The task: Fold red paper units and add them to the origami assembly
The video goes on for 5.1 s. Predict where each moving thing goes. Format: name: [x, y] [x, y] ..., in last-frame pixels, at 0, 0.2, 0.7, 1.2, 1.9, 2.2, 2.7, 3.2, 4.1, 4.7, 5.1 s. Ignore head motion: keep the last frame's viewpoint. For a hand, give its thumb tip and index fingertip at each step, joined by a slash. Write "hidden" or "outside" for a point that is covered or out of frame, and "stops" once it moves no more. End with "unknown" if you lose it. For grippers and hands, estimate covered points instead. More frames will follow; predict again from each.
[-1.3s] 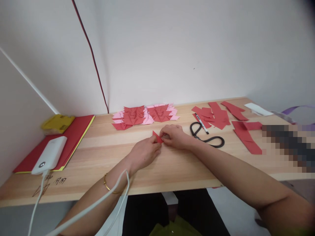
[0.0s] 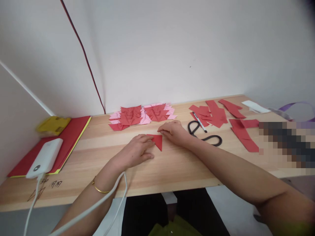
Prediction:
folded red paper triangle: [157, 140] [156, 140] [155, 143] [156, 143] [156, 144] [157, 143] [157, 143] [157, 143] [156, 145] [157, 145] [154, 146]
left hand: [153, 156]/[157, 146] [156, 155]/[155, 149] [155, 153]/[156, 146] [155, 158]/[157, 155] [155, 162]/[157, 158] [156, 163]/[157, 158] [155, 164]/[159, 157] [154, 165]/[159, 156] [151, 165]/[155, 163] [152, 163]/[156, 162] [151, 141]/[152, 142]
right hand: [163, 131]/[158, 133] [164, 130]/[159, 131] [160, 142]/[158, 142] [160, 142]/[159, 136] [162, 139]/[162, 131] [160, 143]/[160, 135] [161, 142]/[161, 135] [165, 134]/[166, 129] [162, 138]/[163, 137] [161, 146]/[165, 140] [160, 141]/[158, 138]

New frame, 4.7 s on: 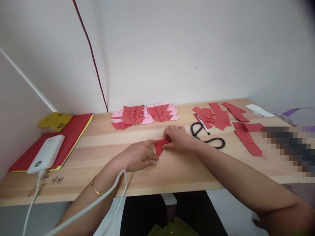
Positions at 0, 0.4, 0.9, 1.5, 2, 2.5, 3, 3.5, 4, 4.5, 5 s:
folded red paper triangle: [160, 146] [157, 146] [152, 129] [150, 128] [152, 126] [152, 125] [151, 125] [151, 126] stops
left hand: [155, 164]/[159, 163] [154, 141]/[155, 142] [151, 133]/[148, 137] [153, 133]/[152, 130] [154, 126]/[153, 127] [147, 121]/[147, 127] [142, 118]/[146, 122] [147, 121]/[144, 128] [142, 118]/[143, 124] [148, 122]/[147, 123] [147, 122]/[144, 128]
right hand: [164, 147]/[167, 141] [163, 141]/[161, 138] [159, 136]/[159, 128] [151, 130]/[152, 129] [155, 125]/[155, 126] [157, 122]/[155, 126] [160, 119]/[156, 127] [158, 121]/[155, 128] [155, 125]/[153, 129] [156, 123]/[154, 128] [155, 125]/[154, 126]

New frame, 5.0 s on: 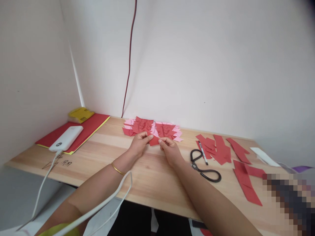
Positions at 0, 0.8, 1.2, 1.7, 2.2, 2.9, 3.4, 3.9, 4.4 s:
left hand: [154, 136]/[150, 140] [146, 130]/[143, 136] [150, 132]/[150, 134] [157, 141]/[156, 142] [154, 136]/[153, 138] [153, 136]/[152, 136] [150, 132]/[147, 135] [150, 132]/[149, 135] [154, 137]/[153, 139]

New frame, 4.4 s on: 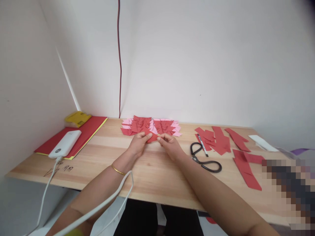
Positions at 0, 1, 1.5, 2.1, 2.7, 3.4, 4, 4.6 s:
black scissors: [201, 161] [201, 161] [201, 161] [196, 157] [183, 144] [166, 147] stops
left hand: [153, 135]/[152, 136] [149, 132]/[146, 133] [150, 134]/[144, 134] [152, 136]/[145, 136] [150, 134]/[147, 133] [149, 132]/[148, 131] stops
right hand: [159, 138]/[159, 141] [160, 137]/[162, 143] [161, 138]/[160, 142] [205, 160]/[191, 152] [182, 145]/[174, 131] [164, 154]/[159, 144] stops

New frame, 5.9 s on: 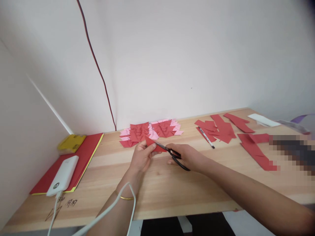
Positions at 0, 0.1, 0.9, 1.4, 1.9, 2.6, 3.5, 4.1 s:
folded red paper triangle: [156, 147] [156, 147] [157, 147] [159, 149] [160, 150] [162, 153] [163, 154] [163, 155]
left hand: [157, 144]/[156, 143] [158, 145]/[157, 143] [156, 143]/[156, 141] [159, 145]/[159, 143] [159, 146]/[160, 144] [160, 146]/[162, 147] [161, 147]/[163, 148] [163, 149]/[165, 149]

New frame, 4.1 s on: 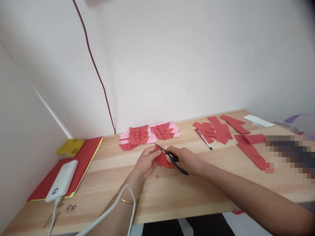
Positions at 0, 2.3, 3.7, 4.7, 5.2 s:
folded red paper triangle: [162, 158] [153, 146] [165, 153] stops
black scissors: [173, 159] [217, 138] stops
left hand: [162, 151]/[164, 152] [152, 145]/[150, 146] [162, 150]/[161, 154] [163, 155]/[167, 152] [168, 162]/[171, 160]
right hand: [168, 160]/[167, 158] [205, 189]/[219, 188] [170, 150]/[169, 153] [174, 149]/[175, 151] [173, 150]/[173, 148]

